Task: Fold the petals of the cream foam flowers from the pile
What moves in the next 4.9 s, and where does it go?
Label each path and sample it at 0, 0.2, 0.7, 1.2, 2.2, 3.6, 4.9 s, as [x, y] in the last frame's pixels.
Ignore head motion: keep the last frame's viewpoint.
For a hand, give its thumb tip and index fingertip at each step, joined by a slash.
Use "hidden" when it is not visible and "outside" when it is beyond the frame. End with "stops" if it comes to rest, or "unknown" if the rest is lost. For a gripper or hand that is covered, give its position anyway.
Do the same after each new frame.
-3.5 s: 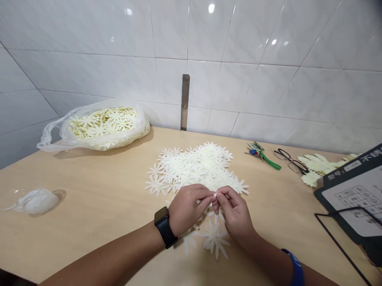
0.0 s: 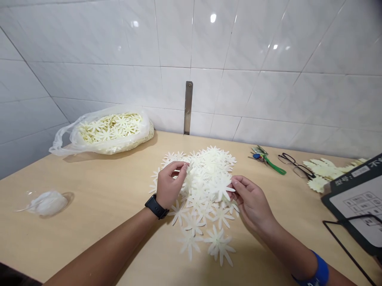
cream foam flower stack: [223, 189] [218, 187] [218, 192] [212, 193] [212, 196] [217, 197] [207, 191]
left hand: [186, 166]/[189, 167] [191, 170]/[193, 173] [197, 182]/[203, 187] [213, 192]/[209, 208] [213, 190]/[207, 200] [214, 194]/[218, 200] [211, 186]/[211, 181]
right hand: [231, 179]/[231, 185] [231, 181]/[229, 186] [229, 182]/[228, 188] [213, 197]/[212, 196] [215, 192]/[222, 211] [219, 198]/[218, 208] [212, 194]/[213, 209]

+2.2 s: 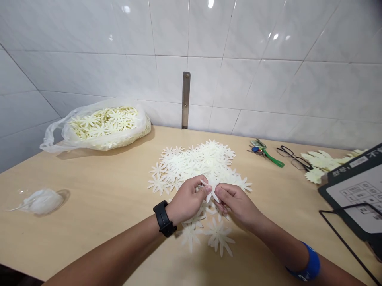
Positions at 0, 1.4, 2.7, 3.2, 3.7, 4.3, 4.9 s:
cream foam flower stack: [212, 191] [217, 192] [207, 186] [214, 198] [220, 205] [225, 204] [226, 203]
left hand: [213, 185]/[207, 195] [215, 189]/[218, 194] [211, 181]/[211, 176] [221, 188]/[211, 200] [220, 199]/[215, 192] [219, 191]/[216, 199] [199, 171]/[192, 179]
right hand: [215, 187]/[222, 206] [219, 192]/[218, 203] [212, 189]/[214, 204] [214, 199]/[216, 212] [218, 206]/[221, 218] [227, 207]/[229, 220] [227, 208]/[228, 221]

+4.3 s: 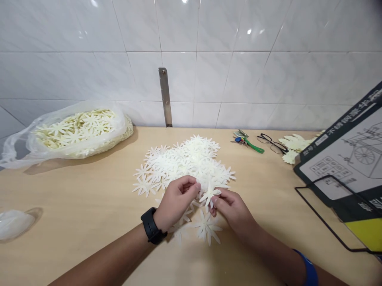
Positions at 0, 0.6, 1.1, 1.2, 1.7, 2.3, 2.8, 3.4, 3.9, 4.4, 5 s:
cream foam flower stack: [209, 195] [210, 194] [212, 195] [212, 194] [213, 193] [213, 194] [217, 193] stops
cream foam flower: hidden hidden hidden hidden hidden hidden [187, 168] [189, 174] [189, 173] [181, 168] [176, 164]
left hand: [202, 184]/[201, 191] [182, 167]/[176, 176] [176, 166]/[174, 167] [175, 166]/[174, 160] [205, 192]/[204, 204] [207, 194]/[203, 204] [185, 170]/[181, 185] [187, 178]/[189, 173] [192, 176]/[191, 178] [188, 171]/[183, 172] [177, 167]/[177, 162]

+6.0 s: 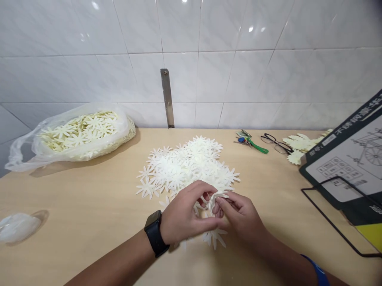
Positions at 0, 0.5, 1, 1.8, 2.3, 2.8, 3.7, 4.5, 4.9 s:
cream foam flower stack: [217, 199] [215, 197] [218, 193] [217, 196] [217, 196] [216, 201] [210, 199] [214, 191] [220, 187]
cream foam flower: hidden hidden hidden hidden hidden hidden hidden [196, 183] [189, 177]
left hand: [221, 215]/[219, 197] [216, 197]/[211, 203] [212, 201]/[218, 198] [210, 203]/[217, 199] [212, 206]/[218, 198] [210, 212]/[219, 205] [204, 188]/[204, 194] [196, 176]/[193, 182] [187, 173]/[184, 186]
right hand: [217, 199]/[217, 212] [218, 195]/[217, 206] [217, 201]/[213, 205] [213, 209]/[212, 206] [214, 210]/[213, 207] [214, 210]/[212, 217] [215, 198]/[214, 208] [221, 190]/[220, 201] [226, 186]/[225, 197]

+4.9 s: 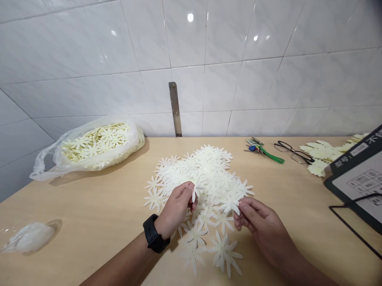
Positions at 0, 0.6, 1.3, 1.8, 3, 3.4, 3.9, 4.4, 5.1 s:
cream foam flower stack: [232, 202] [231, 217] [223, 261] [223, 249] [221, 233] [222, 235] [224, 212] [225, 217] [227, 220]
cream foam flower: [198, 191] [202, 197] [216, 217] [218, 216] [218, 214] [191, 187] hidden hidden hidden
left hand: [196, 185]/[193, 200] [201, 188]/[193, 204] [216, 206]/[209, 229] [220, 209]/[223, 216] [220, 212]/[223, 216] [191, 180]/[189, 190] [204, 194]/[209, 190] [231, 229]/[228, 213] [224, 220]/[228, 222]
right hand: [239, 202]/[238, 214] [239, 218]/[239, 230] [239, 268]/[227, 270] [237, 252]/[229, 256] [233, 234]/[225, 241] [235, 231]/[229, 240] [233, 210]/[235, 222] [231, 217]/[233, 229] [231, 219]/[236, 231]

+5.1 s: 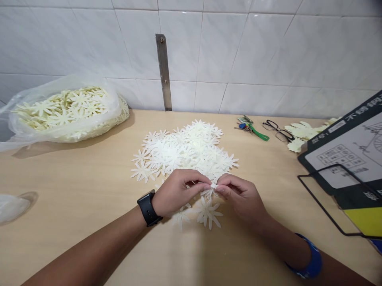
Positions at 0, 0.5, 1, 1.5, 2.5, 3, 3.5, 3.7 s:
cream foam flower stack: [213, 187] [205, 178] [199, 165] [210, 185] [196, 164] [202, 170] [211, 188] [212, 189]
left hand: [210, 186]/[213, 188] [200, 172]/[199, 178] [196, 163]/[194, 171] [208, 182]/[206, 190] [195, 164]/[192, 166] [199, 166]/[197, 169] [209, 183]/[208, 194] [211, 183]/[202, 199]
right hand: [216, 186]/[219, 195] [216, 185]/[220, 194] [224, 174]/[219, 170] [221, 183]/[217, 175] [232, 188]/[229, 189] [227, 174]/[221, 164] [211, 188]/[214, 200] [213, 189]/[222, 206]

